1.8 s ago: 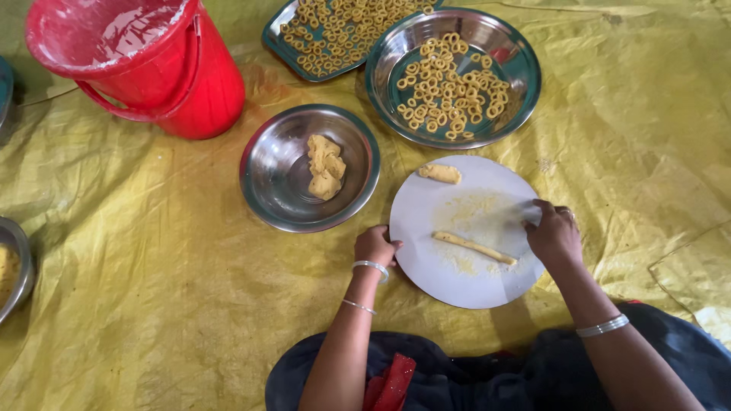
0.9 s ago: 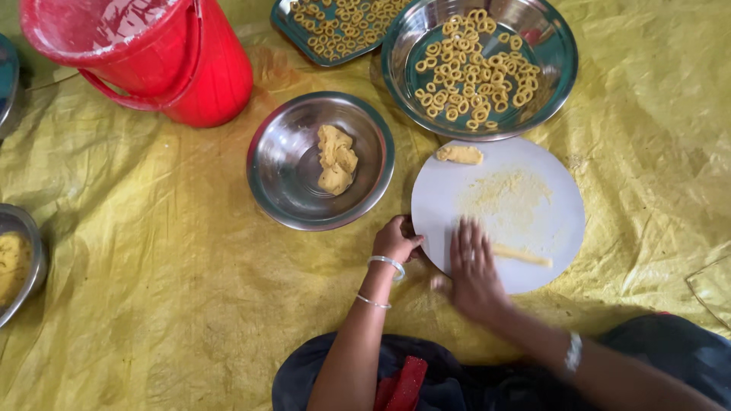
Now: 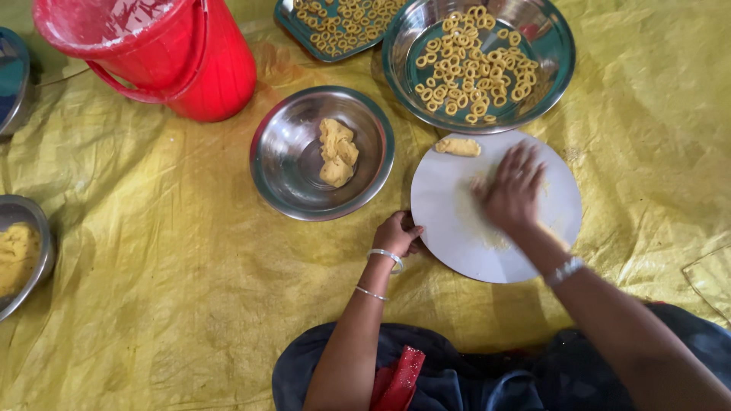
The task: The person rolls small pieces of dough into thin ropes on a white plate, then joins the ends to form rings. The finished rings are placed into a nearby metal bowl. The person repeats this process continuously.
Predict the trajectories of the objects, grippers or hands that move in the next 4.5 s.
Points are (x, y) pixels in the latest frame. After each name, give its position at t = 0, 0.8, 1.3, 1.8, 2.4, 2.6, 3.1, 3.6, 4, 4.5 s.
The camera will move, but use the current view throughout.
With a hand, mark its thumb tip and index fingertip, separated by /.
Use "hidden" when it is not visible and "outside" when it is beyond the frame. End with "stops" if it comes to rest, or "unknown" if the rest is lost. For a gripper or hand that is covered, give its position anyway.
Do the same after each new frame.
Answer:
long dough rope: (524, 211) (508, 226) (518, 188) (521, 197) (521, 210) (512, 226) (530, 239) (533, 225) (518, 230) (507, 226)
left hand: (423, 229)/(413, 220) (425, 230)/(415, 219) (423, 227)/(416, 219) (425, 229)/(415, 219) (424, 231)/(415, 223) (423, 232)/(416, 224) (425, 233)/(416, 226) (423, 233)/(415, 222) (423, 233)/(416, 224) (416, 247)/(412, 234)
right hand: (476, 181)/(515, 147) (555, 226)/(545, 222) (447, 217)/(471, 174) (442, 224)/(469, 181) (432, 205)/(444, 155) (436, 252)/(434, 196) (436, 252)/(423, 198) (442, 240)/(435, 183) (444, 251)/(432, 201) (414, 219)/(419, 170)

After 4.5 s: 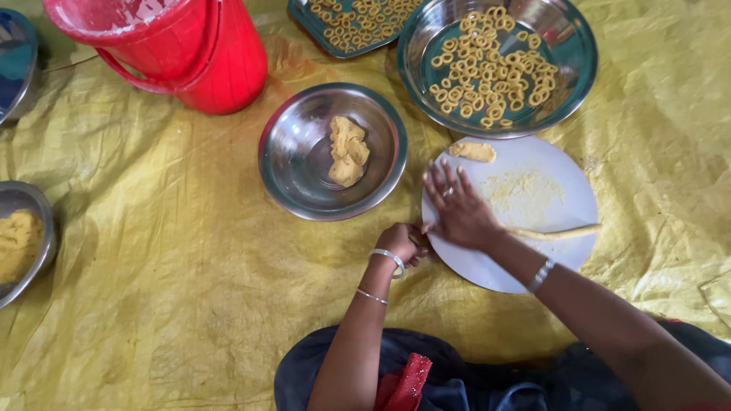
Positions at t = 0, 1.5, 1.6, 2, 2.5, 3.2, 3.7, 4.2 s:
long dough rope: (520, 233) (521, 215) (520, 218) (523, 207) (519, 192) (517, 203) (518, 241) (514, 228)
left hand: (425, 250)/(422, 237) (419, 231)/(415, 233) stops
right hand: (425, 222)/(432, 172) (497, 172)/(543, 129) (493, 191)/(537, 148) (509, 157)/(554, 119) (510, 151)/(558, 116) (467, 181)/(513, 142) (506, 229)/(546, 182) (504, 209)/(538, 162)

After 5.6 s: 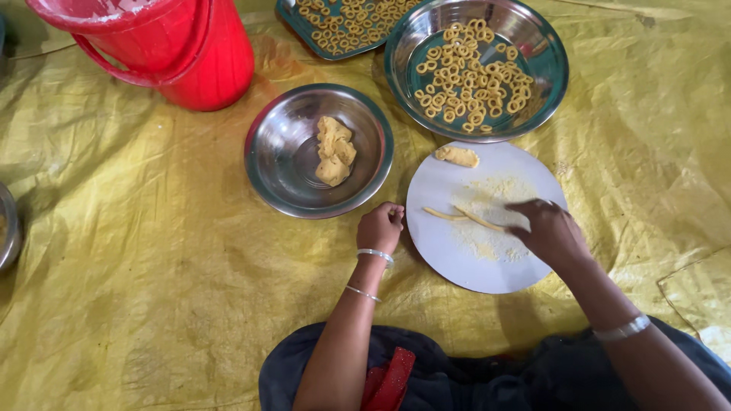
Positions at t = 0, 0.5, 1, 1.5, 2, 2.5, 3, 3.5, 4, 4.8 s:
long dough rope: (500, 227) (507, 214) (507, 188) (502, 170) stops
short dough strip shaped into a ring: (442, 215) (442, 215) (442, 215) (443, 216) (487, 220) hidden hidden hidden (491, 249) (493, 250)
right hand: (505, 227)/(505, 206) (540, 229)/(540, 213) (497, 209)/(505, 181) (443, 219)/(451, 192) (533, 185)/(538, 167) (447, 228)/(487, 181) (438, 232)/(473, 190) (431, 237)/(459, 193) (430, 252)/(450, 201) (436, 271)/(446, 216)

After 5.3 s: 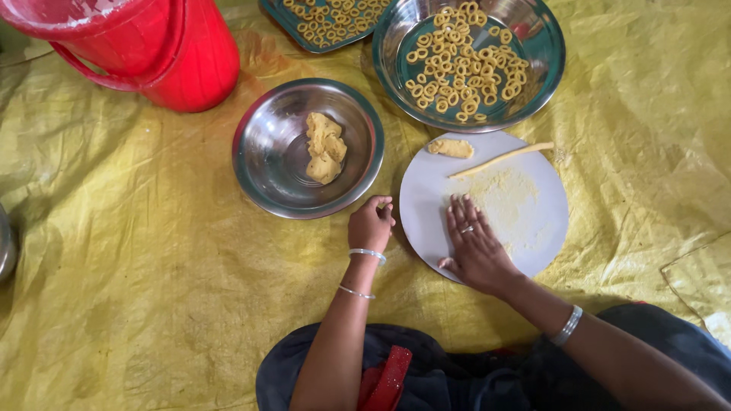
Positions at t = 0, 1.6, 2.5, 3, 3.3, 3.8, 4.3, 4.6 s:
short dough strip shaped into a ring: hidden (506, 245) (506, 245) (501, 239) (524, 243) (507, 248) (524, 261) (518, 264)
left hand: (392, 205)/(392, 201) (517, 388)/(510, 368) unknown
right hand: (436, 258)/(451, 207) (584, 211)/(564, 205) (519, 218)/(521, 206) (484, 208)/(488, 201) (528, 233)/(526, 222) (514, 244)/(512, 232) (523, 257)/(531, 239) (524, 252)/(523, 237)

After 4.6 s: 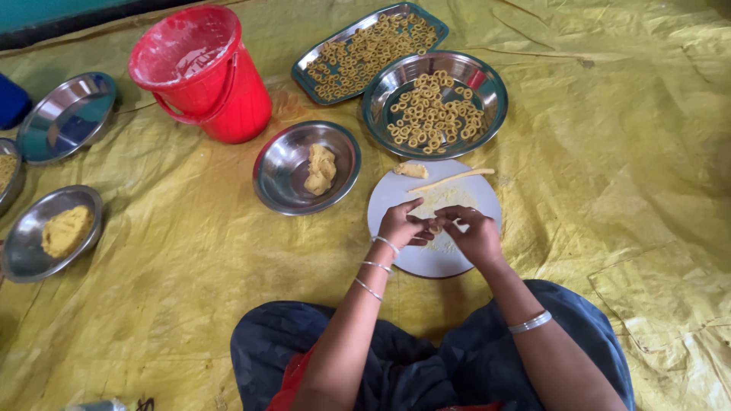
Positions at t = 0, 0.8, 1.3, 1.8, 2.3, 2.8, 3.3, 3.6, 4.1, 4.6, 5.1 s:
short dough strip shaped into a ring: (435, 227) (434, 243) (434, 246) (432, 244) (424, 244) (404, 149) hidden hidden hidden hidden hidden
small dough piece shaped into a ring: hidden hidden hidden (461, 212) (458, 213) (457, 218) (450, 221) (448, 222) (427, 243) (456, 247) hidden
left hand: (431, 220)/(424, 200) (430, 232)/(425, 221) (433, 246)/(429, 226) (427, 234)/(430, 236) (426, 237)/(428, 235) (406, 155)/(410, 143) (420, 141)/(398, 126) (414, 208)/(419, 206) (397, 213)/(436, 202) (410, 218)/(451, 204) (407, 226)/(440, 218)
right hand: (442, 221)/(441, 210) (439, 239)/(433, 233) (437, 241)/(432, 236) (462, 210)/(456, 212) (459, 212)/(453, 215) (457, 217)/(451, 219) (454, 223)/(447, 222) (447, 224)/(449, 221) (451, 213)/(449, 198) (428, 214)/(453, 176) (422, 225)/(436, 197)

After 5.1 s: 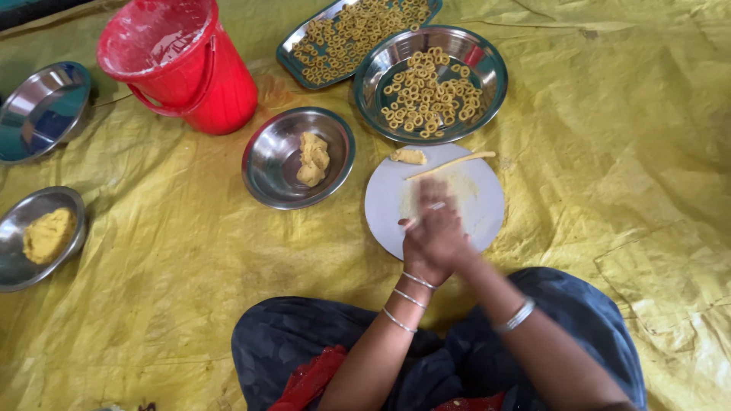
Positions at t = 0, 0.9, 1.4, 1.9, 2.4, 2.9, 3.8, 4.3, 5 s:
small dough piece shaped into a ring: hidden hidden hidden (460, 229) (452, 206) (448, 207) (443, 217) (439, 227) (395, 130)
left hand: (408, 218)/(442, 208) (406, 209)/(441, 196) (406, 207)/(449, 197) (408, 212)/(463, 203) (418, 204)/(452, 205) (439, 215)/(440, 208) (437, 214)/(436, 198) (436, 221)/(435, 209) (397, 145)/(397, 127)
right hand: (423, 215)/(436, 186) (419, 211)/(440, 195) (430, 198)/(450, 171) (444, 190)/(461, 163) (454, 206)/(459, 198) (453, 208)/(452, 197) (448, 215)/(447, 196) (475, 193)/(475, 183) (475, 195)/(476, 187)

